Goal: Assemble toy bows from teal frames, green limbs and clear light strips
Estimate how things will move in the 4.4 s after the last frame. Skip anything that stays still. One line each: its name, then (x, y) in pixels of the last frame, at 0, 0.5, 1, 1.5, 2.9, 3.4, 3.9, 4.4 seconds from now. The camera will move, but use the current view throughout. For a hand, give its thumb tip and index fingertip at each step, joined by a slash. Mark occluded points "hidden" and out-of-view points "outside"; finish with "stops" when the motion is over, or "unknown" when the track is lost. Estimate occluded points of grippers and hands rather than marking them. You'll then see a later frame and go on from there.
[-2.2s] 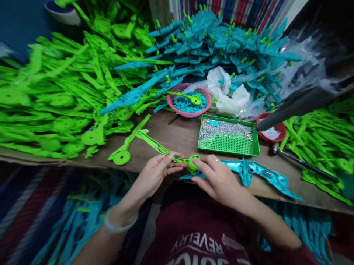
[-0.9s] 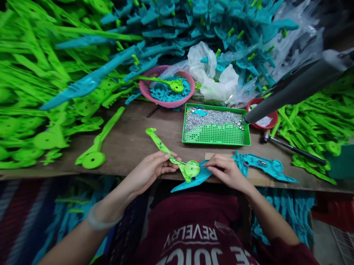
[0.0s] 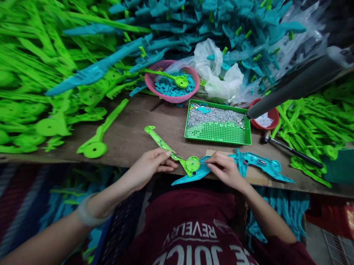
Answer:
green limb half: (173, 154) (163, 150) (164, 152) (168, 152) (167, 149) (175, 150) (175, 153) (172, 148)
left hand: (175, 153)/(174, 158) (174, 164)/(181, 157) (173, 160)/(176, 159) (178, 162)/(183, 161) (182, 161)/(181, 164) (188, 161)/(191, 162) (197, 168)/(193, 165) (192, 162)/(189, 162)
right hand: (209, 166)/(204, 166) (178, 174)/(176, 171) (195, 166)/(192, 169) (199, 165)/(195, 168) (198, 162)/(199, 164) (201, 162)/(200, 164) (200, 165)/(201, 166) (203, 165)/(198, 163)

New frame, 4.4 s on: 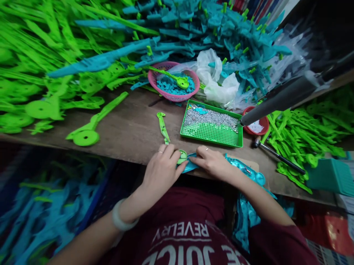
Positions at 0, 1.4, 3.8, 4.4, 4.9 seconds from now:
teal bow frame: (230, 162) (219, 165) (224, 163) stops
clear light strip: hidden hidden (243, 205) (160, 141) (159, 139)
left hand: (185, 159)/(182, 159) (192, 170)/(196, 161) (209, 216)/(207, 190) (168, 151)/(166, 150) (167, 145)/(164, 147)
right hand: (195, 163)/(191, 162) (208, 160)/(203, 161) (231, 221)/(218, 204) (170, 180)/(170, 143) (172, 177)/(169, 148)

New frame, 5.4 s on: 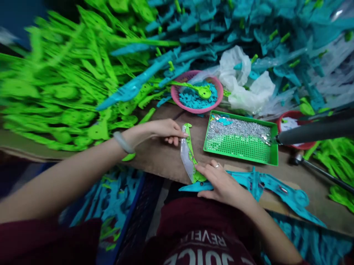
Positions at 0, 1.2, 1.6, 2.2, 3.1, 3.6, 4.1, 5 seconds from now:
green limb half: (192, 156) (178, 160) (178, 160) (178, 160) hidden hidden hidden hidden
green limb cover: hidden hidden (48, 44) (192, 167) (194, 160) (191, 153) (189, 157) (193, 159)
left hand: (193, 138)/(180, 142) (100, 39)/(92, 35) (35, 66)/(43, 95) (163, 125)/(166, 122) (191, 190)/(193, 170) (190, 186)/(200, 172) (188, 194)/(199, 179) (193, 191)/(201, 177)

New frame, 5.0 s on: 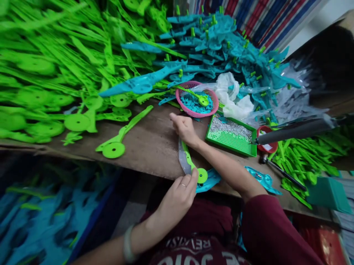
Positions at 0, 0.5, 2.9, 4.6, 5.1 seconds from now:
green limb cover: (189, 159) (193, 155) (198, 151) (196, 152) (199, 157)
gray electric screwdriver: (290, 132) (290, 132) hidden (237, 159) (247, 120)
left hand: (189, 189)/(196, 176) (196, 181)/(198, 170) (206, 184)/(216, 172) (204, 187)/(213, 180) (205, 186)/(213, 174)
right hand: (168, 105)/(179, 124) (221, 158)/(221, 178) unknown

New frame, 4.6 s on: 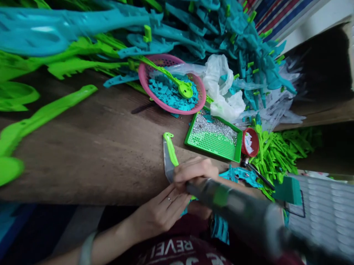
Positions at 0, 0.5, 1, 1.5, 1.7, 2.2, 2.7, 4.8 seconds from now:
teal bow frame: (231, 174) (231, 174) (231, 174) (231, 174) (236, 204) (216, 205) (239, 226) (207, 195)
clear light strip: (168, 163) (168, 163) (168, 163) (168, 163) (151, 160) (149, 169) (171, 178) (115, 142)
green limb cover: (173, 158) (175, 167) (175, 167) (175, 166) (154, 155) (130, 147) (134, 153) (128, 151)
gray electric screwdriver: (238, 210) (245, 128) (254, 114) (213, 121) outside outside stops
left hand: (181, 206)/(192, 195) (181, 207)/(193, 190) (185, 213)/(193, 193) (183, 209)/(194, 193) (156, 215)/(176, 196) (222, 199)/(236, 180) (224, 214)/(244, 207) outside
right hand: (193, 204)/(180, 189) (216, 128)/(217, 121) (204, 121)/(206, 106) (166, 119)/(172, 104) (289, 134)/(282, 118) (272, 202)/(270, 202) (257, 222)/(249, 217) (278, 242)/(274, 242)

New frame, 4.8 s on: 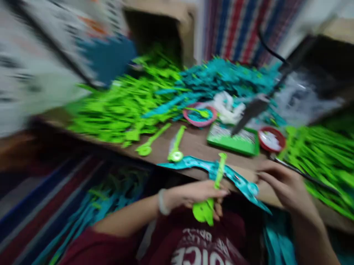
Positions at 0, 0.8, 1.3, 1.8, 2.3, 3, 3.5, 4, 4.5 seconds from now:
green limb half: (214, 191) (214, 214) (210, 214) (212, 213) (228, 188) (215, 151) (227, 164) (240, 178) (241, 180)
left hand: (236, 201)/(227, 212) (231, 222)/(218, 227) (234, 218)/(218, 225) (232, 210)/(219, 214) (241, 192)/(227, 200) (224, 153)/(226, 149) unknown
right hand: (251, 166)/(249, 167) (225, 204)/(224, 208) (225, 209)/(222, 209) (230, 208)/(225, 204) (241, 164)/(239, 167) (230, 190)/(226, 192) (247, 170)/(242, 165) (257, 176)/(256, 177) (256, 171)/(256, 177)

